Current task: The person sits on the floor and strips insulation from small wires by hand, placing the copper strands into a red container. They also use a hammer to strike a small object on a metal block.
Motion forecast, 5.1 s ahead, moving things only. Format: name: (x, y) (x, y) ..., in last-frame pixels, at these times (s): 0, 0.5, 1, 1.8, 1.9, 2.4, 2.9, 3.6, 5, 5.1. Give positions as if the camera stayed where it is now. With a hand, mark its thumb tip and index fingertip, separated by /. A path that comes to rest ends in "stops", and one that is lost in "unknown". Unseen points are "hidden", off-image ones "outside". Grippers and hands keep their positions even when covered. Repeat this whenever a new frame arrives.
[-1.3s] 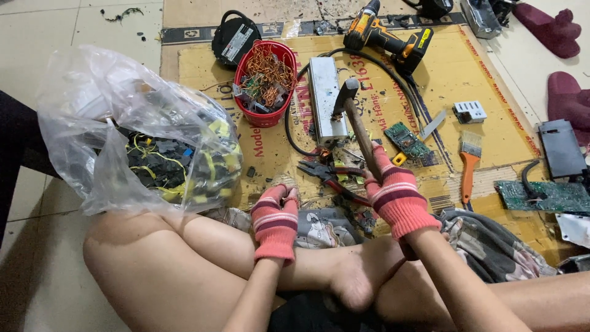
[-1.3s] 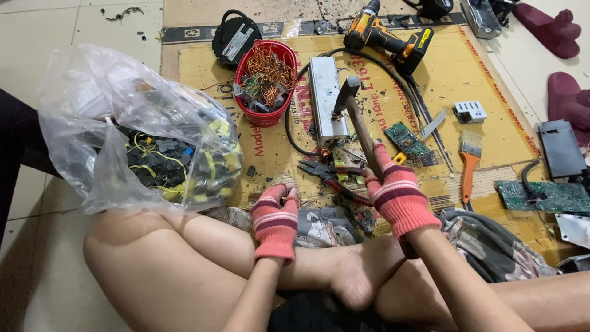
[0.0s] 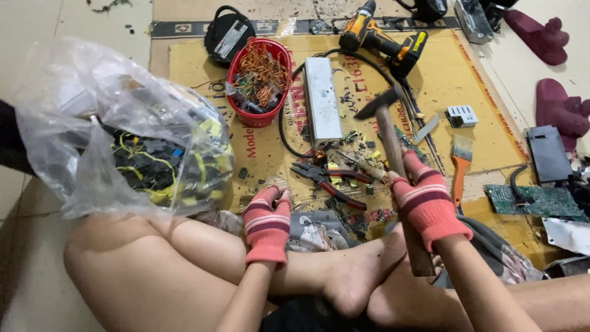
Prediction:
wooden-handled hammer: (395, 159) (379, 174) (379, 174) (379, 174) (379, 174) (379, 174) (379, 174) (375, 173) (389, 109) (372, 147)
small black-cored copper coil: hidden hidden (401, 107) (325, 141) (321, 146) (315, 159) (330, 113) (322, 109) (325, 112) hidden
left hand: (288, 190)/(288, 189) (290, 188)/(291, 179) (303, 171)/(304, 162) (318, 143)/(329, 130) (313, 147)/(324, 133) (307, 150)/(316, 129) (315, 110)/(311, 104) (317, 121)/(314, 108) (272, 193)/(266, 186) (276, 194)/(270, 188)
right hand: (389, 176)/(398, 149) (430, 136)/(422, 120) (419, 107)/(423, 104) (339, 159)/(334, 142) (333, 162)/(330, 148) (322, 178)/(323, 144) (318, 126)/(328, 121) (372, 165)/(375, 169) (382, 141)/(388, 103) (362, 172)/(364, 138)

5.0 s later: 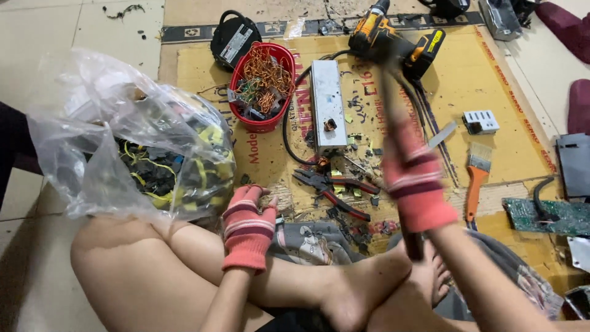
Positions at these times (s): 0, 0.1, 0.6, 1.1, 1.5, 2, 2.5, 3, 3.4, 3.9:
wooden-handled hammer: (396, 124) (381, 161) (390, 167) (396, 172) (435, 176) (438, 194) (439, 200) stops
copper coil with yellow tape: (323, 163) (323, 163) (323, 163) (323, 163) (323, 163) (323, 163) (324, 166) (288, 144) (260, 158) (253, 174)
left hand: (275, 204)/(270, 197) (280, 205)/(275, 198) (281, 201)/(278, 195) (276, 210)/(279, 188) (264, 202)/(253, 185) (265, 211)/(269, 190) (266, 212)/(262, 187) (284, 153)/(279, 151) (239, 160)/(255, 149) (259, 171)/(243, 162)
right hand: (390, 156)/(397, 116) (371, 186)/(374, 150) (383, 175)/(391, 152) (390, 172)/(397, 151) (429, 164)/(432, 146) (407, 184)/(416, 172) (335, 162)/(336, 162) (308, 130)/(303, 136) (281, 130)/(289, 121) (266, 148)/(258, 148)

